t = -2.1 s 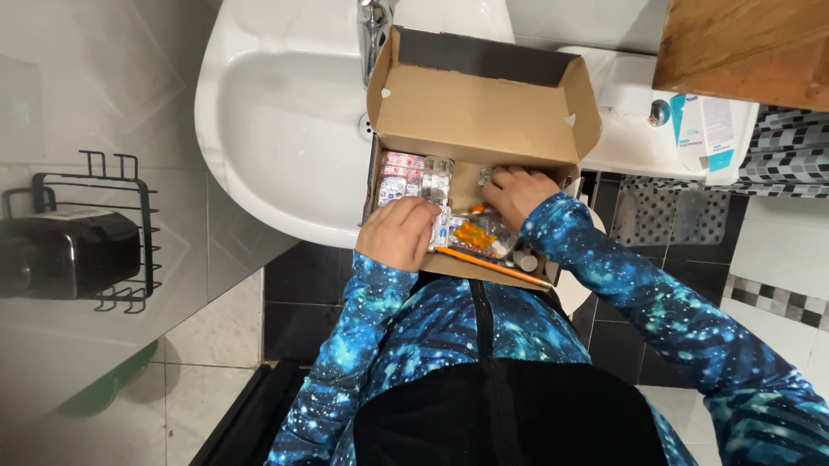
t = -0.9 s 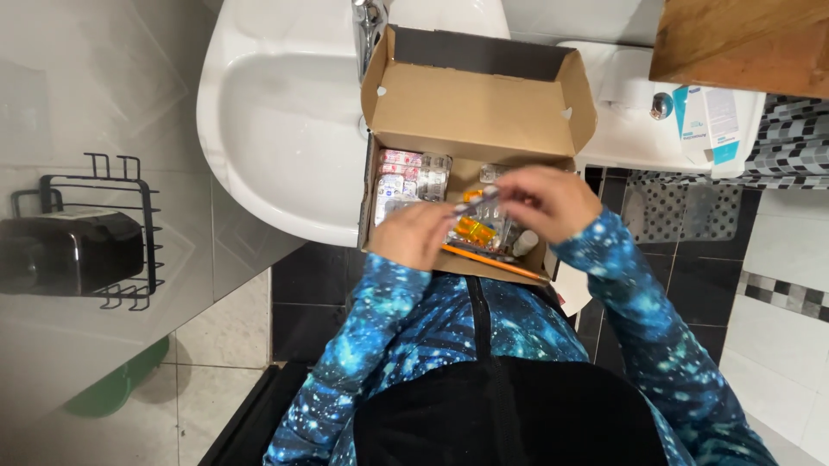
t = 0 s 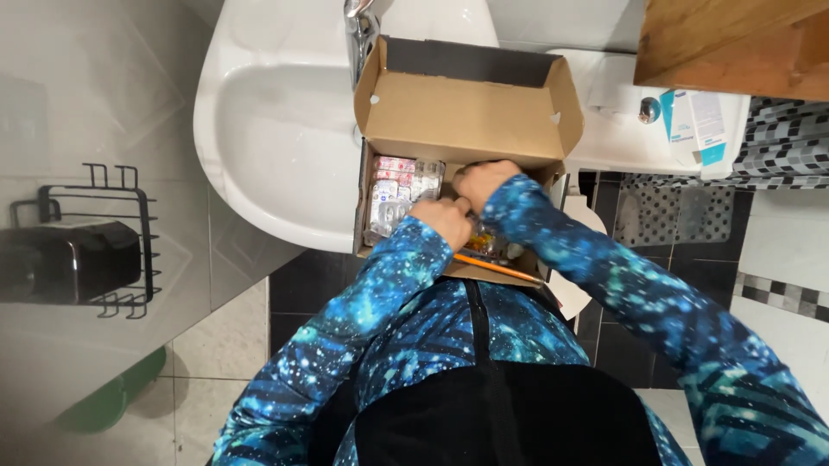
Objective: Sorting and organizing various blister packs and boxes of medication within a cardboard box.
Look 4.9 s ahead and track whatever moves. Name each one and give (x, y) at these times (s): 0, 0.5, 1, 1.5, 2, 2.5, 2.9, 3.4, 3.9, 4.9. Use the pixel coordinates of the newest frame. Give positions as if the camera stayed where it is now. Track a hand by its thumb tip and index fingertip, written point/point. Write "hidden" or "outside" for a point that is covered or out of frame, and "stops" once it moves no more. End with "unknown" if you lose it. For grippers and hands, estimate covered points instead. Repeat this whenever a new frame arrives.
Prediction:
large blister pack with one orange pill: (495, 216) (495, 216) (495, 216) (495, 216) (495, 216) (514, 207) (496, 186) (445, 186) (389, 189) (389, 183)
small silver blister strip: hidden (554, 186) (458, 213) (391, 216) (393, 213) (395, 209) hidden hidden hidden hidden
left hand: (453, 230)/(450, 229) (454, 234)/(454, 228) (433, 212)/(433, 205) (372, 228)/(377, 215) (402, 222)/(408, 205) (514, 209)/(486, 198) (481, 191)/(481, 182) (441, 195)/(436, 166) (391, 201)/(378, 189) (394, 198)/(369, 165)
right hand: (468, 197)/(471, 191) (565, 183)/(561, 166) (491, 212)/(484, 196) (412, 217)/(396, 194) (565, 155)/(562, 140) (562, 190)/(576, 166) (562, 185)/(581, 154) (490, 200)/(481, 174) (500, 214)/(486, 198) (490, 211)/(491, 209)

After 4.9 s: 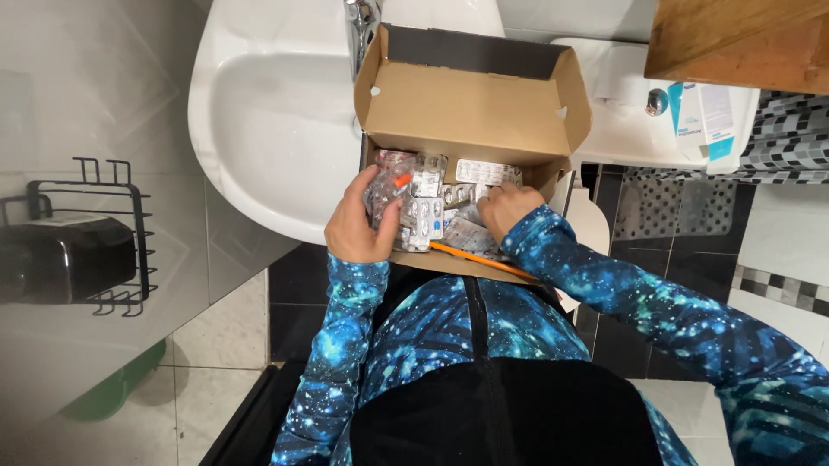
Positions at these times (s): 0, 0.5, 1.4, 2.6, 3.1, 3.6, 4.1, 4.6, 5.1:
large blister pack with one orange pill: (390, 189) (389, 190) (502, 202) hidden (491, 208) stops
blue and white capsule blister pack: hidden hidden (544, 180) (321, 255) (362, 249) (331, 258) (325, 252) (324, 252) (395, 243)
silver printed capsule blister pack: hidden hidden hidden (419, 216) (376, 237) (332, 245) (329, 244) (329, 244) (414, 202)
left hand: (396, 201)/(370, 167) (395, 202)/(369, 169) (509, 226)/(477, 159) (251, 239)/(301, 200) (321, 224)/(357, 181) (321, 230)/(316, 198) (317, 226)/(316, 196) (318, 225)/(316, 196) (428, 215)/(424, 166)
right hand: (493, 212)/(493, 209) (496, 211)/(496, 203) (567, 194)/(572, 180) (444, 228)/(443, 215) (404, 273)/(397, 261) (430, 244)/(440, 233) (407, 230)/(408, 220) (430, 237)/(423, 233) (426, 226)/(411, 203)

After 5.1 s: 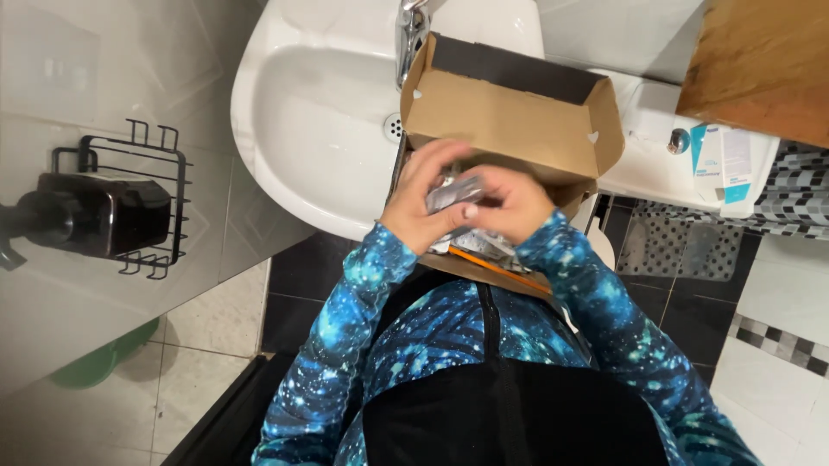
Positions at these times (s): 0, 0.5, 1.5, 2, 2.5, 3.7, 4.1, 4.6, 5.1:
blue and white capsule blister pack: (423, 235) (495, 236) hidden hidden hidden hidden hidden hidden hidden
silver printed capsule blister pack: (453, 195) (516, 191) (416, 188) (415, 185) (413, 187) (437, 178) stops
white-backed silver blister strip: hidden hidden hidden hidden hidden hidden (451, 234) (459, 228) (513, 243)
left hand: (468, 208)/(470, 162) (438, 199)/(435, 179) (417, 239)/(414, 238) (419, 238)/(416, 240) (418, 238)/(416, 240) (423, 221)/(421, 220) (418, 216)/(421, 222) (425, 229)/(434, 212) (431, 247)/(442, 230)
right hand: (462, 220)/(449, 196) (519, 193)/(527, 168) (421, 191)/(431, 164) (423, 201)/(431, 157) (425, 208)/(423, 177) (472, 206)/(482, 176) (467, 246)/(467, 228) (491, 253)/(489, 245) (545, 242)/(538, 234)

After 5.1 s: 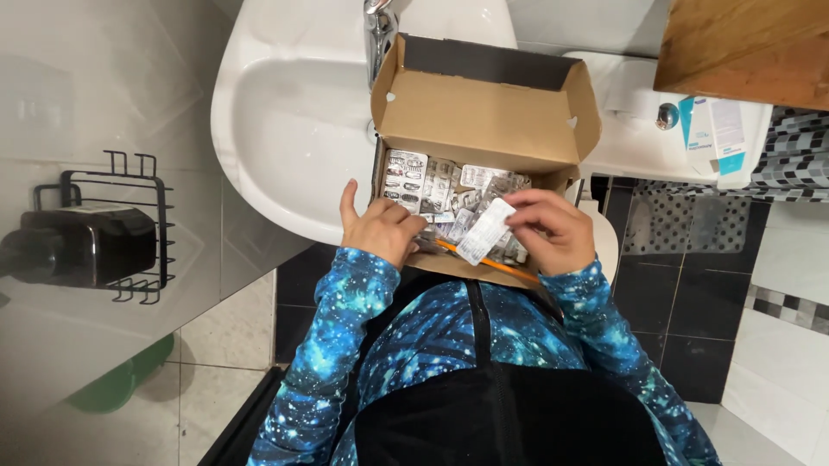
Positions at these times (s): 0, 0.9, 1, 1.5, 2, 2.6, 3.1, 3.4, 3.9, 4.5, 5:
white-backed silver blister strip: (486, 230) (534, 208) (549, 204) (512, 218) (417, 198) (420, 208) (416, 201) stops
left hand: (409, 243)/(417, 225) (424, 220)/(437, 219) (394, 215)/(405, 219) (498, 227)/(501, 189) (408, 208)/(425, 179) (413, 217)/(432, 189) (415, 211)/(427, 187) (413, 212)/(425, 186) stops
right hand: (518, 226)/(509, 219) (567, 209)/(569, 203) (580, 206)/(585, 198) (555, 210)/(555, 200) (475, 227)/(456, 208) (506, 231)/(498, 225) (506, 216)/(504, 210) (500, 196)/(501, 193) (505, 230)/(497, 223) (487, 225)/(476, 214) (492, 225)/(494, 224)

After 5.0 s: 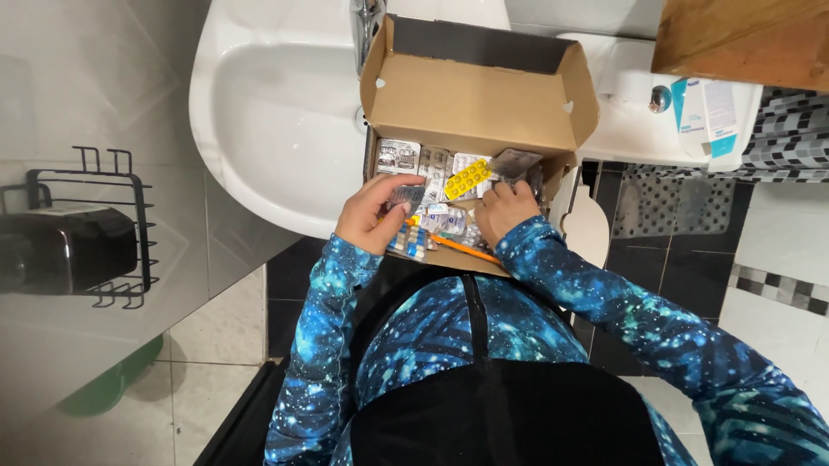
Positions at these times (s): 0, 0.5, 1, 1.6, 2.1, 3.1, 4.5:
white-backed silver blister strip: (407, 197) (408, 195) (482, 223) (470, 225) (475, 228) (428, 192) (361, 184)
white printed blister strip: hidden hidden (517, 239) (495, 228) (486, 205) (516, 165) hidden
silver round-pocket blister pack: hidden hidden hidden (525, 229) (525, 229) (525, 229) (482, 224)
left hand: (403, 207)/(418, 180) (406, 209)/(418, 180) (474, 236)/(487, 203) (468, 219)/(472, 205) (460, 220)/(459, 205) (432, 208)/(448, 189) (368, 188)/(378, 171)
right hand: (489, 217)/(490, 216) (497, 229)/(488, 227) (530, 244)/(535, 242) (530, 234)/(519, 221) (527, 208)/(519, 196) (529, 185)/(518, 165) (495, 224)/(494, 211)

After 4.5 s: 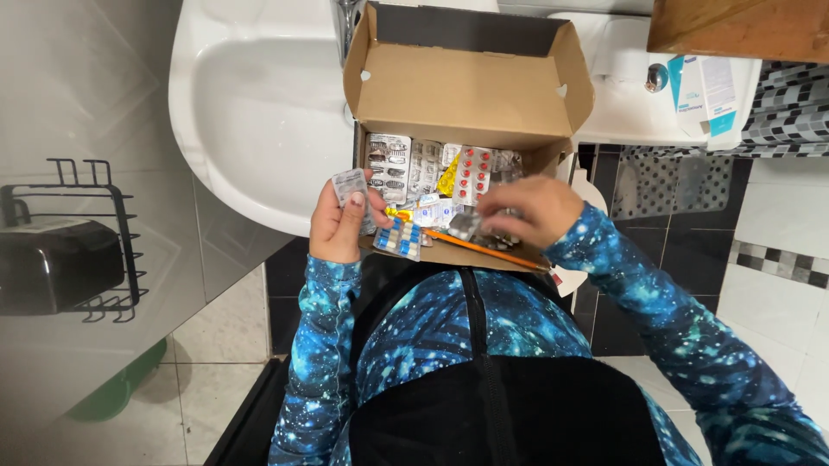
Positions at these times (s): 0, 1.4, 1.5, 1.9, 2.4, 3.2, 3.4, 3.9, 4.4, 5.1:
white-backed silver blister strip: (350, 188) (361, 186) (362, 186) (379, 187) (451, 200) (438, 209) (435, 212) (426, 218) (430, 237) (391, 210)
white-backed strip of yellow tablets: hidden hidden hidden (515, 187) (485, 216) (470, 241) (472, 230) (491, 211) (485, 219) (568, 170)
silver round-pocket blister pack: (474, 225) (485, 250) stops
left hand: (357, 192)/(367, 173) (367, 193)/(375, 175) (368, 194)/(376, 175) (386, 196)/(391, 177) (472, 213)/(472, 188) (468, 227)/(465, 204) (458, 222)/(462, 202) (447, 221)/(453, 214) (448, 231)/(456, 211) (420, 209)/(436, 197)
right hand: (489, 222)/(488, 208) (502, 165)/(502, 162) (506, 176)/(508, 169) (531, 195)/(534, 182) (514, 210)/(503, 196) (503, 212)/(484, 205) (505, 220)/(499, 208) (533, 205)/(536, 202) (532, 227)/(537, 208) (571, 191)/(578, 178)

